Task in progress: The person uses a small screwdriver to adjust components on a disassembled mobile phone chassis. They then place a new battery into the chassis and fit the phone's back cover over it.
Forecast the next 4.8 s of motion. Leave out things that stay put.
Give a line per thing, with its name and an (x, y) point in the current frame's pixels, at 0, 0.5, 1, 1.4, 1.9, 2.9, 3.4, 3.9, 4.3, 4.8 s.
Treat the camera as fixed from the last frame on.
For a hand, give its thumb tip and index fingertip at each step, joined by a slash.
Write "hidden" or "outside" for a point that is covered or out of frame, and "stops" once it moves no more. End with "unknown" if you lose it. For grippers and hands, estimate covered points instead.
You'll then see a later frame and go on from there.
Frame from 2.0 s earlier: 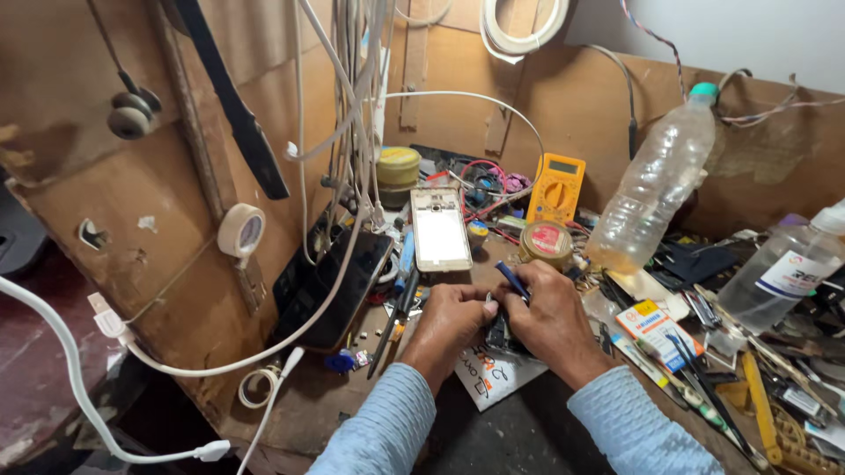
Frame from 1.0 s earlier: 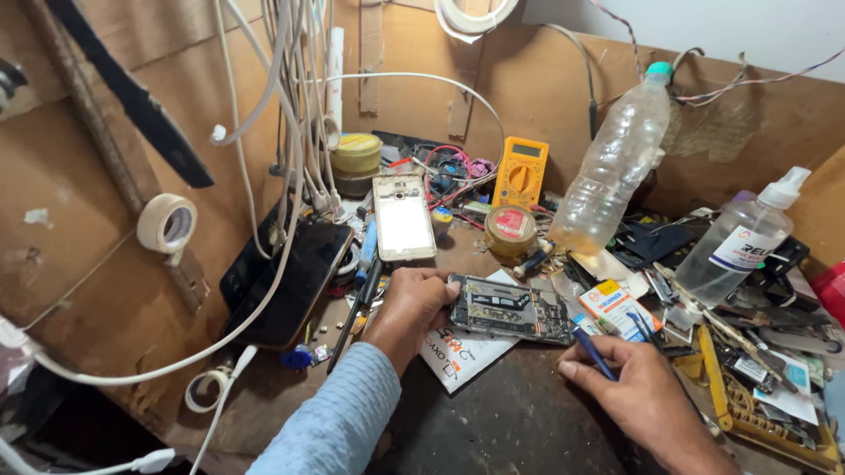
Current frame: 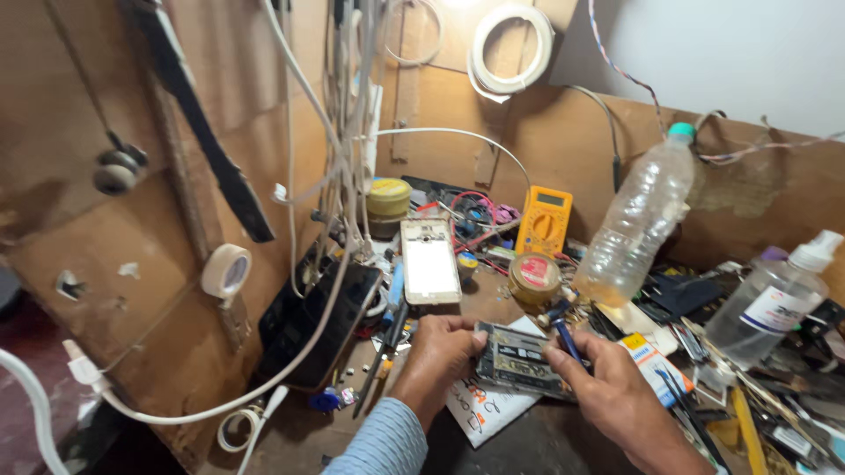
disassembled phone chassis: (524, 360) (503, 364) (495, 365) (495, 367) (495, 368) (493, 369) (503, 366) (502, 366) (494, 369) (494, 369)
small blue screwdriver: (569, 343) (504, 304) (499, 305) (500, 308) (499, 310) (498, 313) (506, 310) (502, 309) (494, 309) (490, 305)
right hand: (550, 354)/(544, 359) (490, 311)/(498, 309) (485, 315)/(493, 309) (485, 318)/(490, 313) (487, 318)/(494, 313) (484, 320)/(490, 317) (486, 319)/(491, 321) (484, 317)/(495, 316) (483, 314)/(500, 310) (484, 316)/(498, 309)

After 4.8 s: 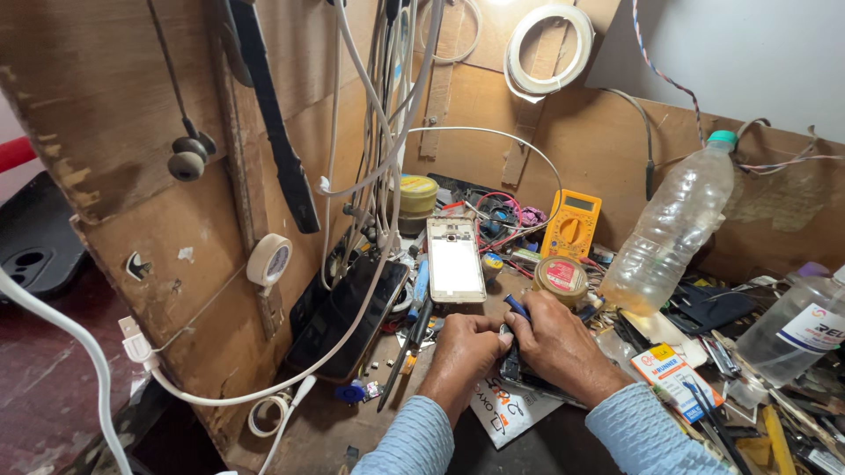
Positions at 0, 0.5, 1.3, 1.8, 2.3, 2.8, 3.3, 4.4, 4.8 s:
disassembled phone chassis: (519, 372) (545, 366) (550, 368) (542, 366) (540, 364) (539, 364) (544, 366) (548, 370) (551, 369)
small blue screwdriver: (518, 307) (547, 298) (564, 295) (553, 310) (550, 309) (550, 309) (543, 305) (536, 296) (532, 294)
right hand: (511, 317)/(525, 312) (535, 302)/(541, 303) (565, 289)/(574, 278) (555, 301)/(563, 282) (551, 301)/(559, 284) (554, 302)/(561, 286) (541, 294)/(550, 281) (524, 288)/(541, 283) (521, 287)/(540, 277)

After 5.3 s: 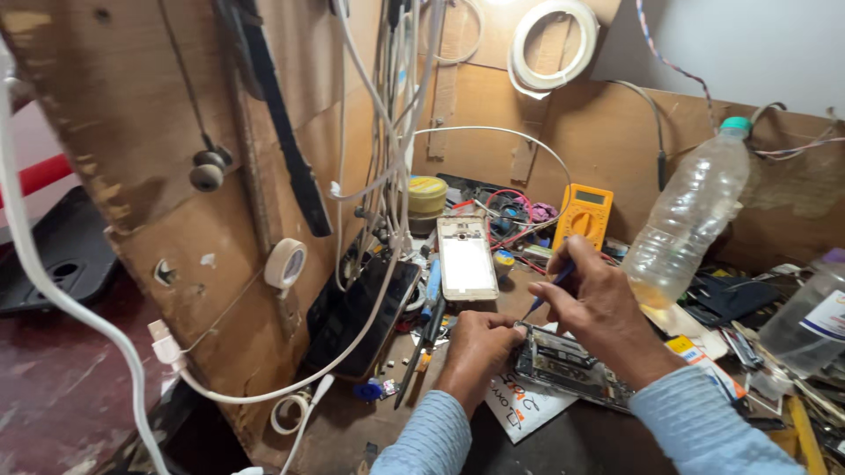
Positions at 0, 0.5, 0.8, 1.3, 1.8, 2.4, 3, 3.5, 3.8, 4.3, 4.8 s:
disassembled phone chassis: (568, 365) (569, 366) (569, 367) (566, 364) (567, 364) (567, 366) (568, 366) (578, 368) (582, 369) (545, 310) (548, 323)
small blue screwdriver: (548, 289) (550, 285) (548, 286) (549, 284) (545, 284) (546, 286) (546, 285) (635, 289) (726, 365) (707, 387) (636, 388)
white printed packet with handwriting: (523, 402) (523, 402) (523, 402) (523, 402) (523, 402) (523, 402) (523, 402) (523, 402) (523, 402) (523, 402) (536, 391)
left hand: (523, 331)/(527, 331) (521, 331)/(525, 331) (523, 330)/(527, 331) (526, 329)/(531, 332) (523, 331)/(525, 333) (525, 331)/(524, 331) (522, 333)/(526, 333) (523, 328)/(522, 329) (536, 344)/(531, 330) (492, 306)/(495, 299) (498, 323)/(499, 312)
right hand: (537, 286)/(558, 276) (534, 290)/(550, 272) (531, 290)/(552, 270) (532, 286)/(560, 270) (530, 286)/(553, 267) (526, 288)/(555, 266) (527, 286)/(558, 268) (617, 281)/(645, 252) (718, 349)/(748, 325) (686, 387)/(689, 392) (608, 385)/(615, 382)

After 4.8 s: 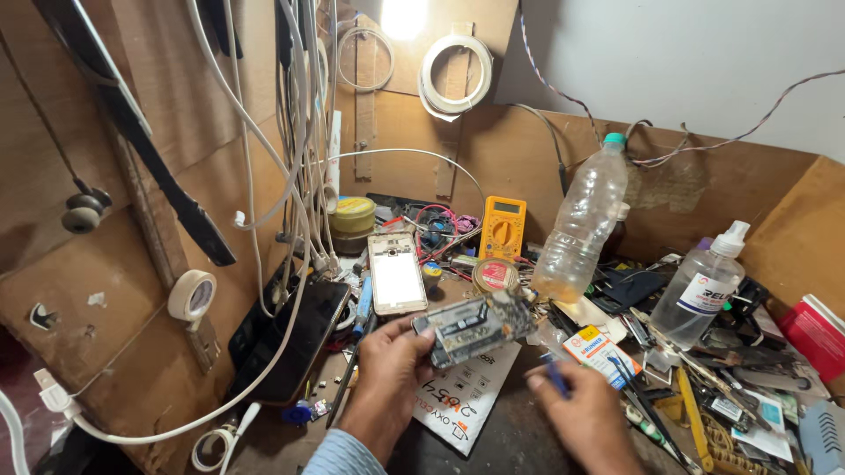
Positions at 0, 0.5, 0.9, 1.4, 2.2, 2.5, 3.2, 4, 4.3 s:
disassembled phone chassis: (474, 327) (478, 343) (482, 345) (484, 346) (489, 352) (497, 342) (502, 343) (470, 355) (468, 359)
small blue screwdriver: (557, 379) (564, 345) (561, 343) (580, 351) (553, 344) (616, 349) (591, 338) (479, 318) (477, 320)
left hand: (429, 332)/(430, 321) (436, 345)/(441, 336) (439, 344)/(444, 336) (436, 346)/(447, 341) (453, 357)/(454, 336) (446, 353)/(447, 333) (444, 339)/(451, 332) (452, 346)/(454, 332) (453, 345)/(457, 338)
right hand: (533, 379)/(540, 375) (538, 356)/(557, 357) (547, 351)/(564, 354) (567, 355)/(578, 362) (534, 343)/(539, 347) (594, 336)/(583, 355) (572, 330)/(567, 340) (460, 324)/(465, 318) (456, 328)/(462, 323)

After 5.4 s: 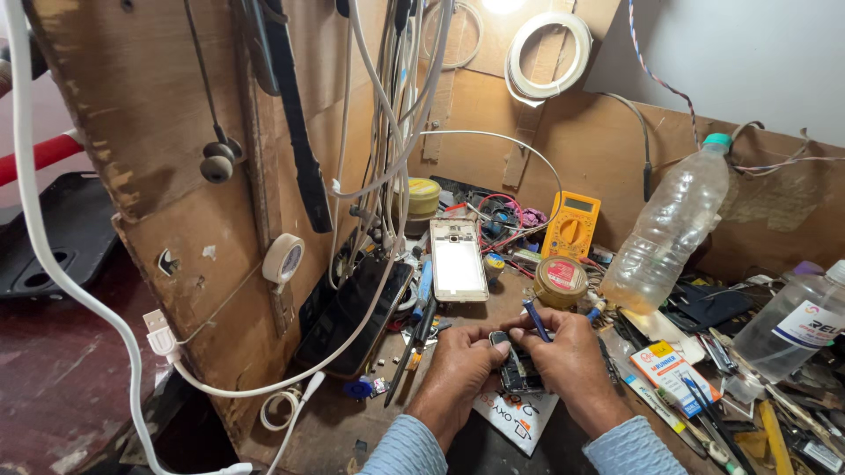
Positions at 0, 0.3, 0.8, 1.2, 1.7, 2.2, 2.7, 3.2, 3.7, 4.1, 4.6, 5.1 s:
right hand: (512, 331)/(511, 327) (513, 325)/(516, 327) (509, 324)/(517, 327) (513, 326)/(524, 323) (513, 317)/(523, 336) (507, 324)/(519, 337) (516, 319)/(520, 329) (512, 323)/(513, 322) (516, 328)/(517, 327) (515, 326)/(518, 328) (507, 335)/(515, 318) (516, 319)/(526, 313)

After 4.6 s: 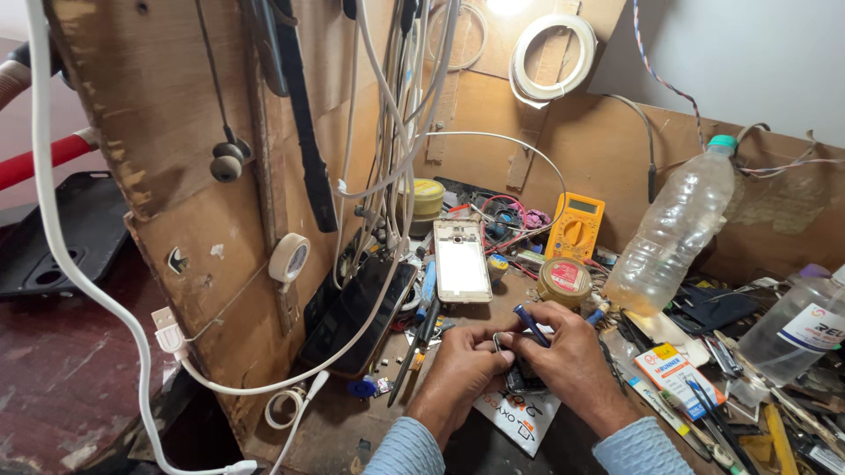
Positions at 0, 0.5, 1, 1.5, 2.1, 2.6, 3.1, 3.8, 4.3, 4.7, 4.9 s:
disassembled phone chassis: (522, 369) (525, 366) (528, 363) (529, 363) (527, 365) (529, 363) (533, 367) (540, 362) (546, 362) (540, 362) (538, 361)
small blue screwdriver: (532, 326) (538, 317) (540, 317) (539, 319) (539, 320) (537, 315) (539, 317) (572, 305) (571, 315) (557, 328) (555, 330)
left hand: (512, 355)/(518, 331) (511, 353)/(513, 338) (514, 351)/(521, 332) (514, 351)/(520, 334) (513, 351)/(520, 332) (511, 346)/(519, 328) (511, 351)/(520, 330) (508, 351)/(514, 335) (504, 339)/(514, 338) stops
right hand: (508, 337)/(516, 321) (517, 322)/(527, 315) (518, 325)/(524, 325) (515, 328)/(518, 329) (516, 328)/(519, 327) (513, 326)/(520, 326) (513, 327)/(518, 334) (554, 304)/(543, 315) (581, 308)/(578, 304) (573, 318)/(578, 308) (570, 319)/(577, 309)

